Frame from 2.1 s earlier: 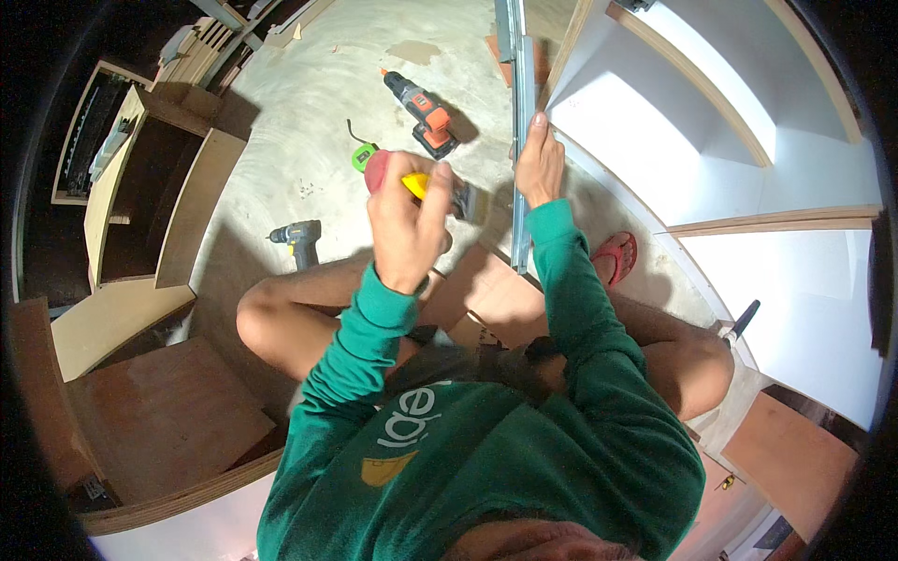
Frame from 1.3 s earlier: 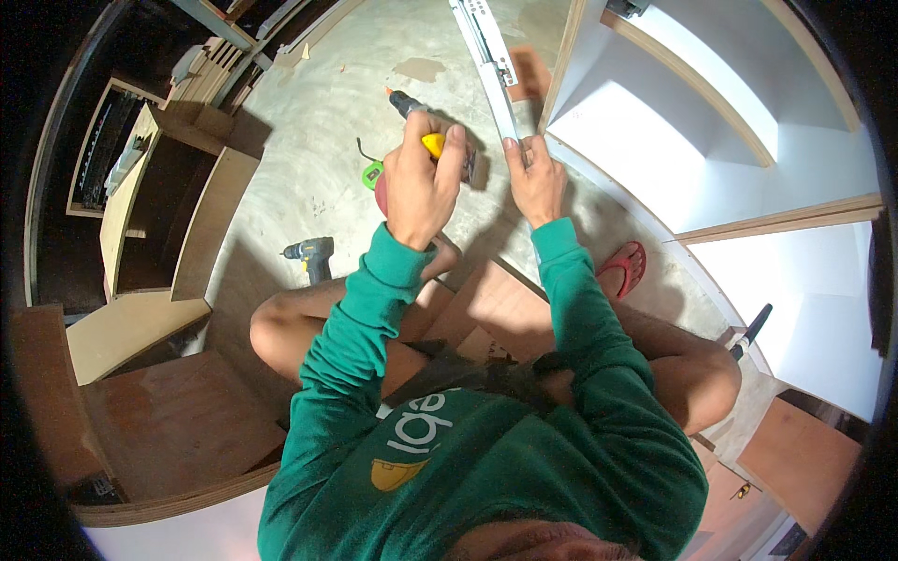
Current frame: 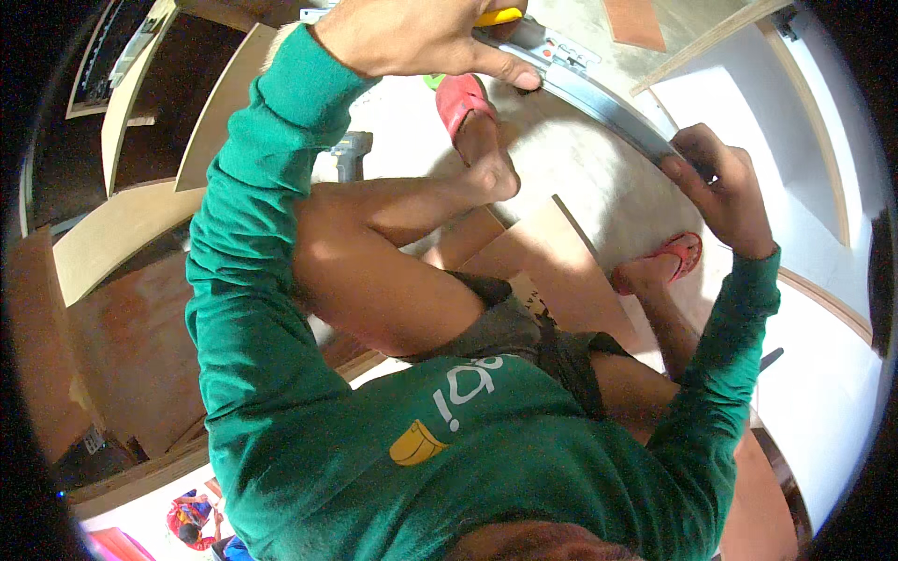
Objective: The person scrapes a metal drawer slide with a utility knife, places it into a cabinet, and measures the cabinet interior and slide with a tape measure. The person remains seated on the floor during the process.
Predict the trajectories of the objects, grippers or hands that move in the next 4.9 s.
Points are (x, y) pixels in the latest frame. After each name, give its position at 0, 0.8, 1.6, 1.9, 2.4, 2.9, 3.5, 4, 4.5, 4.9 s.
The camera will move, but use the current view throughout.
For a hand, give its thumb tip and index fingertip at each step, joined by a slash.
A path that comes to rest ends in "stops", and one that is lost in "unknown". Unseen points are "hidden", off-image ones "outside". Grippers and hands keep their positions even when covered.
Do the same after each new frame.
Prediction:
yellow-handled paintbrush: (502, 18) (596, 72) outside outside (448, 4) (476, 13) (538, 63) (618, 220) (608, 242) (608, 255)
metal drawer slide: (582, 93) (662, 154) (669, 168) (657, 180) (663, 187) (683, 236) (680, 243) (667, 238) stops
left hand: (531, 85)/(482, 37) (591, 112)/(587, 96) (526, 18)/outside outside outside outside outside/(530, 38) (620, 227)/(625, 217) (617, 248)/(617, 238) (616, 258)/(617, 248)
right hand: (666, 161)/(677, 152) (732, 232)/(741, 236) (736, 253)/(751, 244) (737, 267)/(759, 245) (739, 271)/(762, 248) (712, 271)/(726, 247) (698, 270)/(704, 241) (704, 272)/(711, 249) stops

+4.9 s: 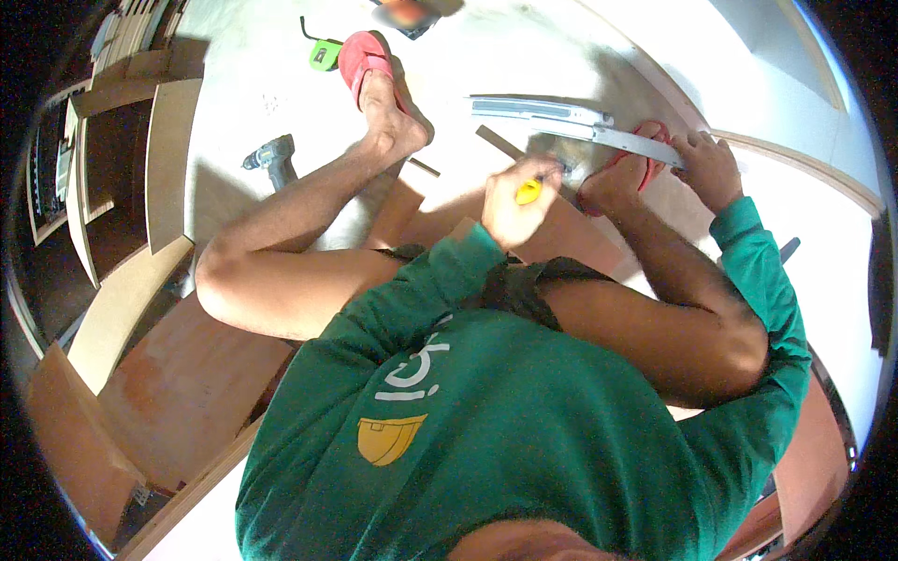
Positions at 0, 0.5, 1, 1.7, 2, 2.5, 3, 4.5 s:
yellow-handled paintbrush: (547, 177) (550, 152) (558, 198) (574, 163) (546, 170) (598, 184) (540, 135) (545, 149)
left hand: (557, 177)/(557, 165) (560, 160)/(558, 152) (552, 189)/(555, 189) (583, 169)/(585, 156) (544, 173)/(549, 171) (597, 195)/(606, 185) (532, 129)/(539, 128) (558, 162)/(566, 157)
right hand: (680, 171)/(677, 141) (680, 171)/(676, 139) (678, 172)/(675, 144) (676, 172)/(673, 147) (669, 173)/(675, 149) (666, 157)/(674, 149) stops

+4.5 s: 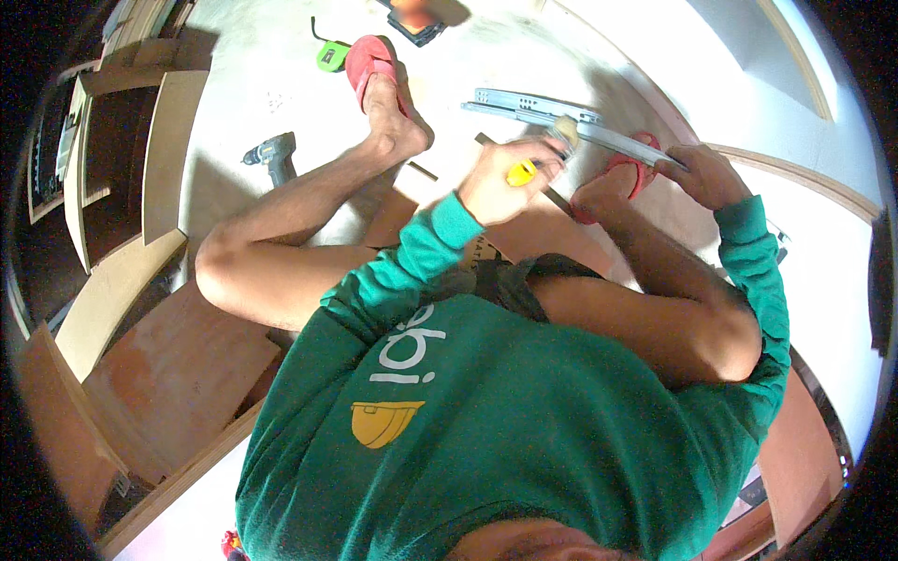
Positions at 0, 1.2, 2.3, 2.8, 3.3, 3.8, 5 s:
yellow-handled paintbrush: (542, 154) (442, 101) (457, 100) (457, 102) (443, 103) (540, 178) (475, 100)
left hand: (554, 167)/(561, 162) (428, 93)/(439, 85) (438, 98)/(444, 90) (437, 96)/(443, 90) (426, 94)/(429, 85) (548, 179)/(552, 166) (472, 91)/(473, 88)
right hand: (660, 165)/(670, 166) (662, 161)/(675, 172) (668, 148)/(679, 180) (666, 146)/(677, 181) (667, 147)/(675, 180) (666, 142)/(673, 179) (650, 136)/(667, 178)

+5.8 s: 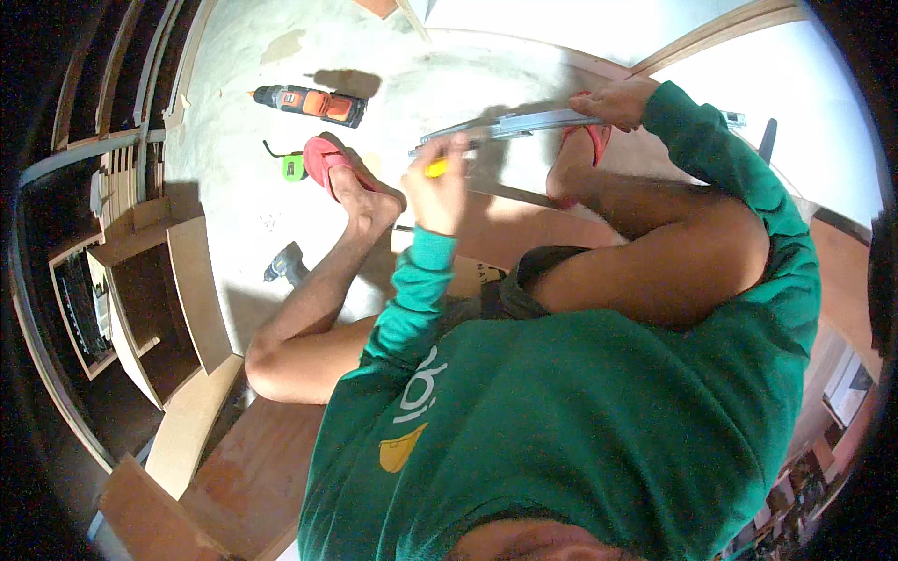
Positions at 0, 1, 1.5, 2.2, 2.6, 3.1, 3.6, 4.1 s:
yellow-handled paintbrush: (460, 156) (556, 152) (376, 180) (401, 178) (407, 176) (408, 174) (401, 172) (403, 169)
metal drawer slide: (561, 119) (570, 120) (563, 96) (633, 52) (667, 53) outside outside outside
left hand: (462, 138)/(461, 139) (558, 141)/(564, 132) (364, 173)/(365, 167) (406, 165)/(403, 162) (413, 167)/(408, 163) (413, 167)/(407, 161) (407, 162)/(401, 156) (411, 160)/(406, 152)
right hand: (569, 105)/(604, 121) (570, 96)/(587, 122) (579, 118)/(598, 92) (734, 121)/(762, 98) (754, 158)/(786, 157) (726, 93)/(730, 91) outside outside

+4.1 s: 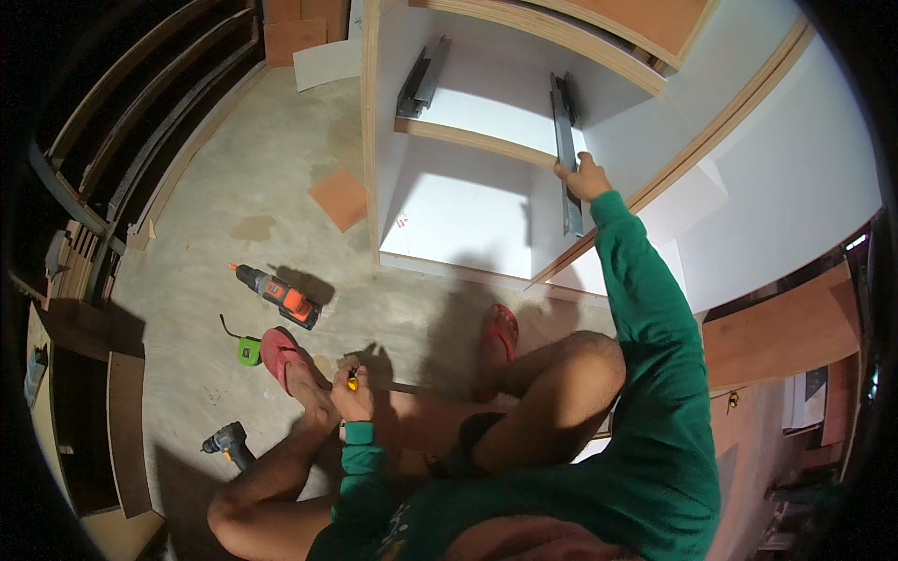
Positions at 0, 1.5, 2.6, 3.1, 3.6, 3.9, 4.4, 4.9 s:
yellow-handled paintbrush: (352, 376) (396, 352) stops
metal drawer slide: (567, 151) (561, 109) (560, 111) (568, 117) (569, 115) (570, 118) (571, 120) (578, 124)
left hand: (361, 369)/(355, 362) (453, 338)/(439, 321) (454, 331)/(442, 321) (446, 329)/(434, 321) (447, 331)/(436, 323) (450, 329)/(438, 323) (447, 328)/(438, 322) (452, 324)/(449, 315)
right hand: (553, 171)/(577, 161) (545, 130)/(556, 125) (549, 147)/(580, 125) (562, 144)/(588, 137) (562, 136)/(589, 134) (570, 141)/(594, 141) (585, 162)/(592, 154) (526, 374)/(512, 373)

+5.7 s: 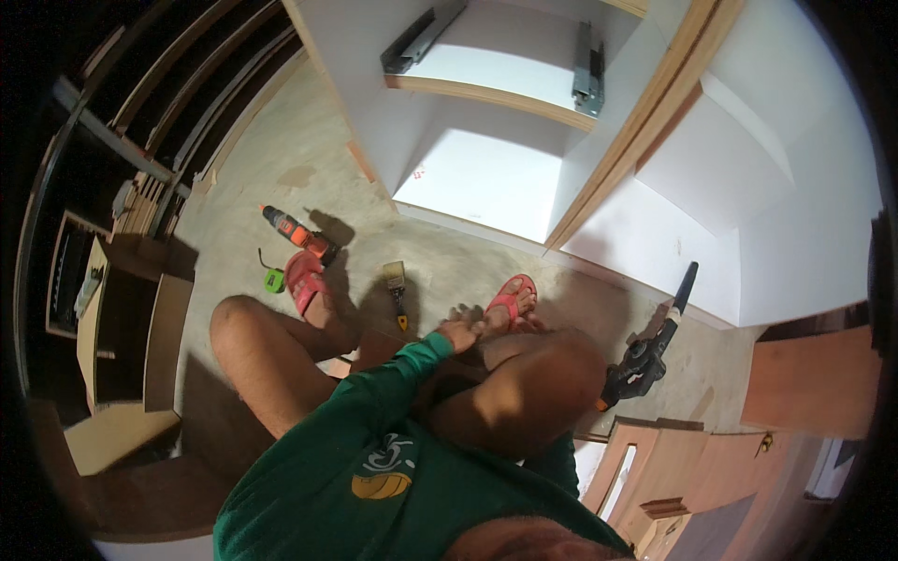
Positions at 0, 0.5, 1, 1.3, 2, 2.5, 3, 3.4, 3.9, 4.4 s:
left hand: (484, 332)/(479, 317) (549, 165)/(540, 171) (581, 107)/(571, 80) (586, 120)/(578, 78) (582, 117)/(579, 73) (572, 148)/(584, 134) (563, 164)/(573, 149) (576, 153)/(587, 131) (547, 157)/(536, 152) (457, 199)/(454, 192)
right hand: (516, 336)/(516, 333) (558, 355)/(554, 347) (458, 338)/(452, 319) (438, 330)/(435, 314) (463, 306)/(469, 291) (483, 323)/(489, 305) (493, 331)/(495, 311) (499, 335)/(494, 316) (501, 348)/(493, 323) (536, 342)/(528, 317)

